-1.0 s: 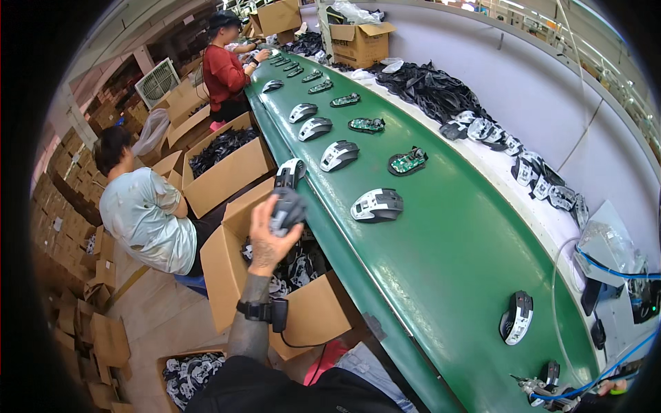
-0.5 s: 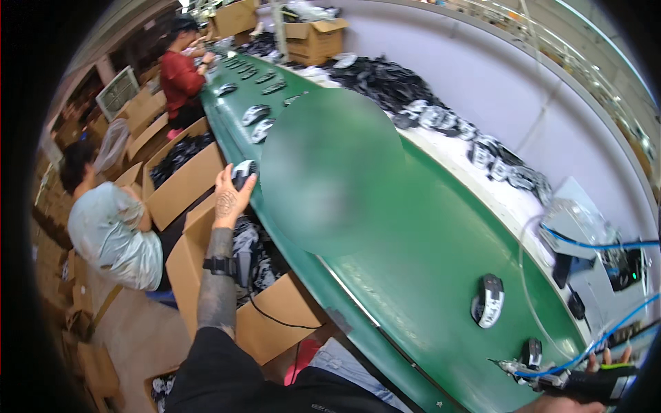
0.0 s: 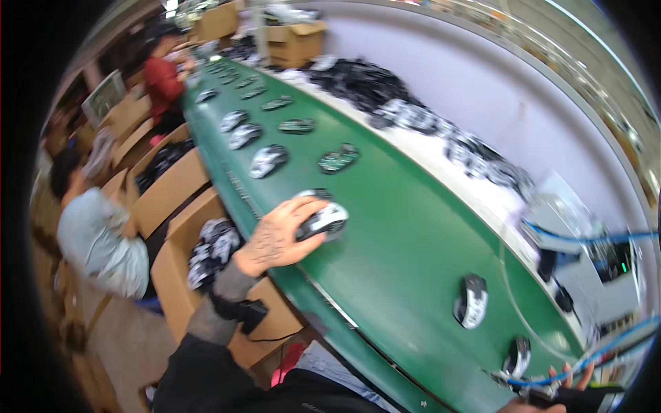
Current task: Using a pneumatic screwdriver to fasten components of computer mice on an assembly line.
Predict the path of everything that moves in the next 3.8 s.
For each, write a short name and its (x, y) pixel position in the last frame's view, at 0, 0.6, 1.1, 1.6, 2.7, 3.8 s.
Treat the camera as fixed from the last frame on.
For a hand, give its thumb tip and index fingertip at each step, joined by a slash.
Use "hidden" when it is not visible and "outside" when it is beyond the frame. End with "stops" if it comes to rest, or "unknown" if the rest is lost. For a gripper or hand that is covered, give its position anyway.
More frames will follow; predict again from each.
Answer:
black pneumatic screwdriver: (573, 399) (554, 383) (578, 397) (569, 412) (555, 387) (582, 394)
black and white mouse shell: (322, 221) (226, 174) (218, 175) stops
black and white mouse shell: (313, 197) (313, 197) (325, 206) (344, 158) (345, 172) (365, 175)
black and white mouse shell: (268, 160) (268, 160) (268, 160) (268, 160) (316, 126) (312, 143)
left hand: (314, 231)/(316, 201) (233, 179)/(218, 163) (334, 218)/(336, 186) (357, 173)/(351, 144) (315, 143)/(322, 122) (383, 189)/(378, 168)
right hand: (570, 407)/(592, 369) (559, 401)/(585, 376) (564, 400)/(589, 369) (560, 412)/(588, 393) (565, 396)/(582, 373) (590, 387)/(610, 361)

